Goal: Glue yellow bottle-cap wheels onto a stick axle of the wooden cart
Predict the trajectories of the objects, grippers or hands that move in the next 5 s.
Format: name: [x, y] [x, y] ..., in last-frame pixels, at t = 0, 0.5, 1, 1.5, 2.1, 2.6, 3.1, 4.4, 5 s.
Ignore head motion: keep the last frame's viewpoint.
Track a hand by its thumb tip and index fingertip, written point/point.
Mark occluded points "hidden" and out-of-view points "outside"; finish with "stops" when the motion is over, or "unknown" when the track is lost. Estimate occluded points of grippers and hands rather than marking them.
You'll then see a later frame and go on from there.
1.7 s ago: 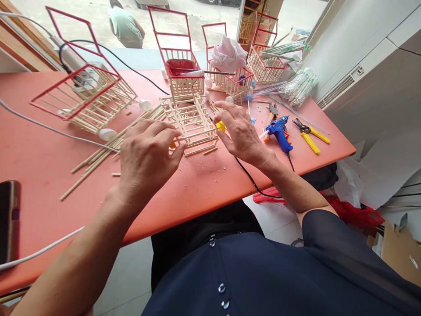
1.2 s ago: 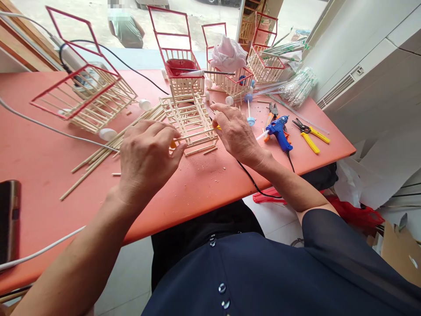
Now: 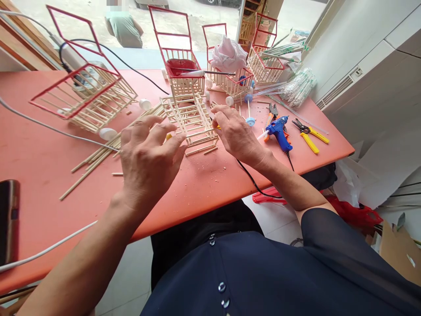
left hand: [181, 145]/[190, 141] [182, 145]/[187, 145] [180, 151]/[194, 138] [181, 150]/[198, 135] [183, 152]/[201, 135] [182, 149]/[199, 137] [178, 150]/[196, 139] [179, 149]/[195, 141] [174, 148]/[192, 143]
right hand: [220, 124]/[208, 124] [217, 125]/[207, 121] [214, 138]/[204, 124] [206, 150]/[198, 134] [206, 151]/[202, 133] [208, 146]/[206, 134] [200, 155]/[195, 135] [205, 153]/[205, 133] [207, 151]/[208, 133]

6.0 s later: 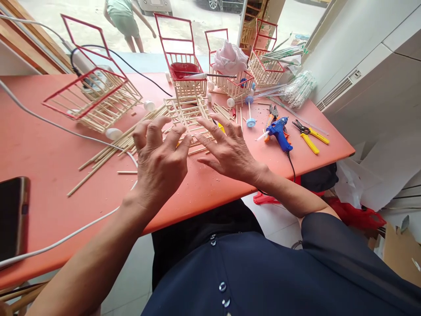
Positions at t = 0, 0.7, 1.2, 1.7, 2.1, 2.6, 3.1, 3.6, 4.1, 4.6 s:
left hand: [183, 146]/[197, 142] [182, 147]/[195, 144] [182, 147]/[195, 144] [179, 147]/[192, 142] [178, 146]/[191, 144] [181, 145]/[192, 144] [181, 145]/[191, 147] [147, 126]/[150, 108] [121, 106]/[109, 123] [86, 98]/[89, 121]
right hand: [196, 157]/[193, 136] [202, 154]/[204, 134] [206, 154]/[208, 132] [207, 153]/[209, 130] [196, 157]/[193, 136] [199, 155]/[201, 135] [207, 151]/[209, 132] [216, 144]/[216, 121] [215, 160]/[212, 146] [204, 164]/[199, 155]

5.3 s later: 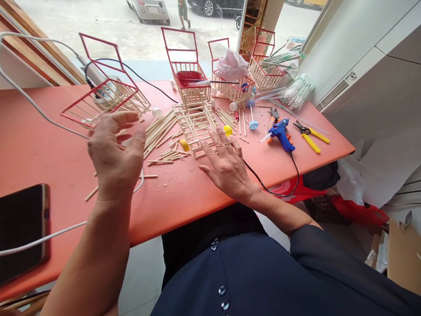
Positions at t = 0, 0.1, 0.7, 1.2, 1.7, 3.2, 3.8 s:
left hand: [147, 132]/[138, 114] [148, 133]/[139, 113] [149, 134]/[141, 112] [148, 134]/[138, 111] [149, 135]/[139, 112] [152, 137]/[144, 118] [153, 138]/[147, 119]
right hand: [199, 164]/[198, 141] [199, 165]/[199, 141] [198, 165]/[194, 141] [199, 162]/[201, 135] [204, 161]/[209, 134] [201, 162]/[202, 136] [207, 161]/[209, 136]

